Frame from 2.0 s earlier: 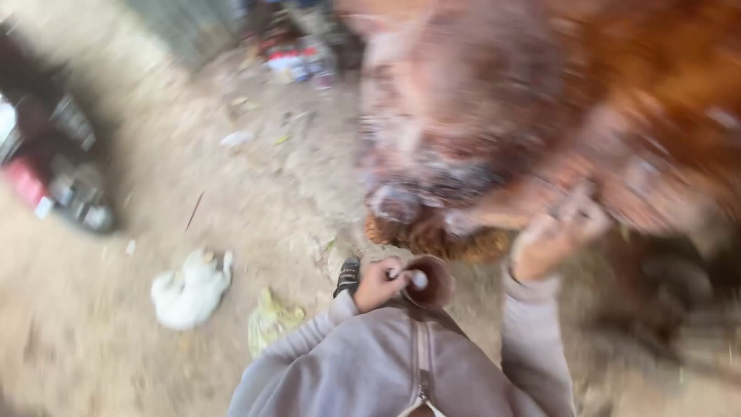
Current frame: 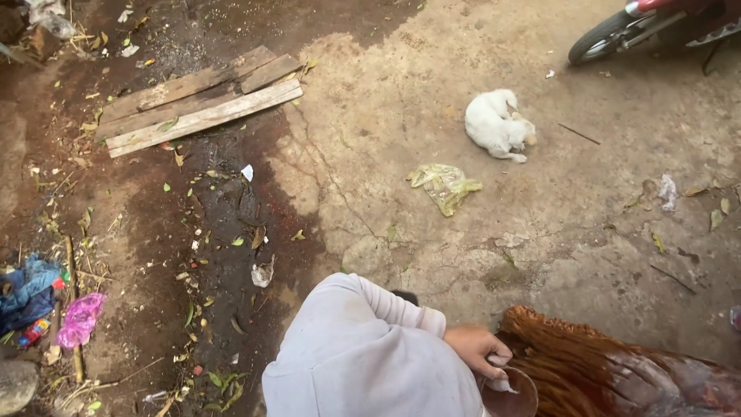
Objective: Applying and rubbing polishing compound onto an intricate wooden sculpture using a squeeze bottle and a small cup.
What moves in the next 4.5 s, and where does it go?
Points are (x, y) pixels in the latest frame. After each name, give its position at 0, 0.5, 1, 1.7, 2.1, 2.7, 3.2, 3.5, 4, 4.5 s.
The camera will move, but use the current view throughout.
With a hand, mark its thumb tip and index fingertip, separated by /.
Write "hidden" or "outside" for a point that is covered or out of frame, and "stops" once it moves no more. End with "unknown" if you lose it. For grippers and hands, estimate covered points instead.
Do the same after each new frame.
small brown cup with squeeze bottle: (509, 394) (514, 390) (514, 396) (496, 401) (493, 414) outside (510, 412) (512, 363) (515, 313) (518, 328)
left hand: (504, 373)/(486, 356) (508, 372)/(492, 351) (512, 376)/(497, 356) (496, 379)/(483, 358) (500, 395)/(488, 371) outside/(498, 392) (515, 392)/(502, 368) (519, 344)/(510, 320) (523, 296)/(515, 274) (525, 309)/(518, 285)

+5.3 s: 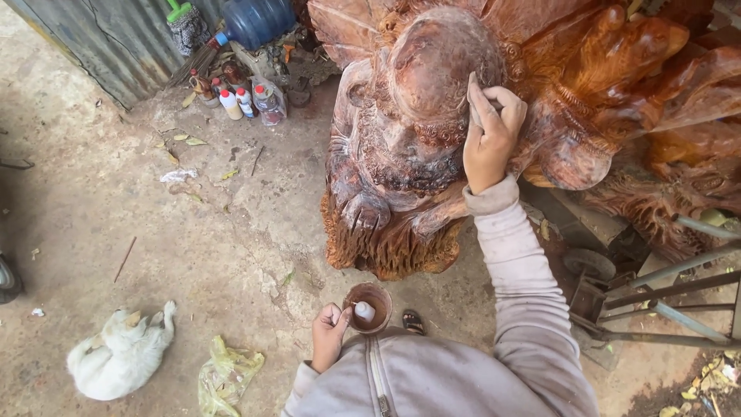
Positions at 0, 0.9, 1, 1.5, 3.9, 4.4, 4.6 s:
small brown cup with squeeze bottle: (367, 308) (375, 303) (373, 301) (371, 299) outside outside outside
folded piece of sandpaper: (474, 98) (484, 102) (495, 98) (495, 96) (330, 410) (339, 408) (343, 407)
left hand: (349, 308)/(332, 326) (357, 304)/(342, 323) (356, 304)/(341, 322) (352, 303)/(339, 323) outside outside outside
right hand: (477, 102)/(475, 85) (479, 92)/(480, 88) (479, 92)/(496, 73) (479, 88)/(487, 84) outside unknown

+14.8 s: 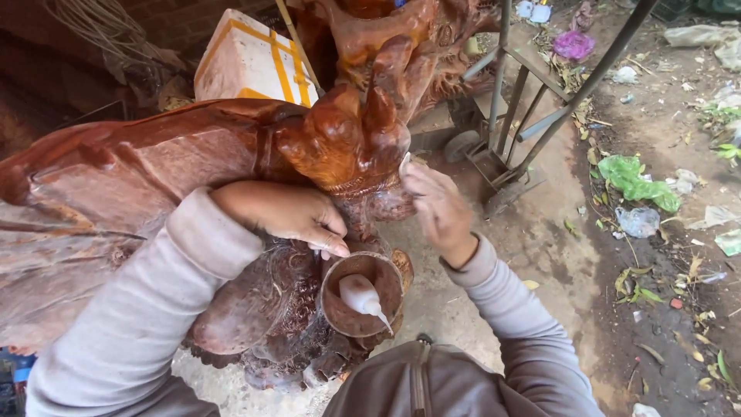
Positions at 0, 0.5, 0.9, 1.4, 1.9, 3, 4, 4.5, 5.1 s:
folded piece of sandpaper: (405, 167) (409, 166) (406, 142) (389, 177) (388, 184) (412, 143) (381, 139) (393, 178) (381, 84)
left hand: (346, 249)/(344, 255) (345, 248)/(340, 255) (342, 243)/(350, 246) (343, 245)/(351, 245) (343, 246)/(353, 245) (346, 246)/(351, 252) (347, 243)/(356, 245) (346, 244)/(356, 242) (345, 251)/(316, 253)
right hand: (416, 202)/(405, 183) (407, 189)/(393, 177) (417, 166)/(402, 157) (399, 194)/(380, 186) (392, 197)/(386, 195) (417, 163)/(408, 164) (390, 166)/(382, 166) (399, 192)/(393, 196) (366, 70)/(381, 86)

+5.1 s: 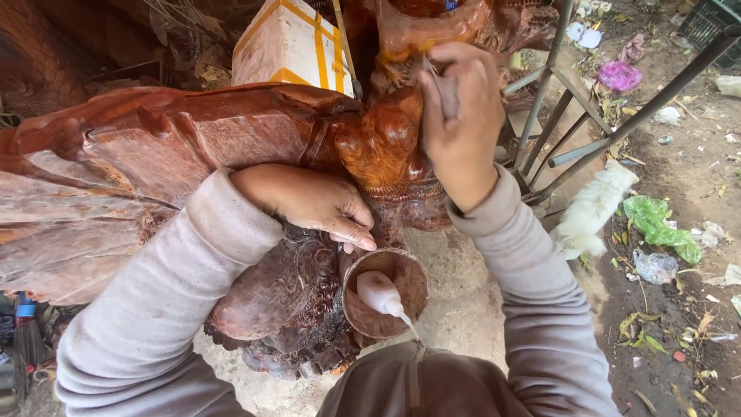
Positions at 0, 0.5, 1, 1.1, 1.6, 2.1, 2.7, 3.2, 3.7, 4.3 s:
folded piece of sandpaper: (441, 86) (505, 91) (480, 111) (450, 119) (441, 113) (479, 123) (458, 107) (456, 80) (473, 101) (477, 133)
left hand: (373, 250)/(342, 246) (369, 248)/(343, 253) (372, 246)/(348, 252) (376, 240)/(381, 244) (378, 243)/(384, 247) (378, 240)/(375, 250) (379, 241)/(380, 249) (378, 240)/(382, 245) (376, 237)/(375, 246) (378, 235)/(365, 248)
right hand: (428, 69)/(440, 88) (500, 81)/(521, 51) (466, 125)/(525, 58) (447, 127)/(469, 87) (436, 115)/(439, 101) (468, 119)/(463, 138) (448, 109)/(466, 115) (450, 83)/(467, 96) (463, 115)/(474, 135) (461, 132)/(462, 127)

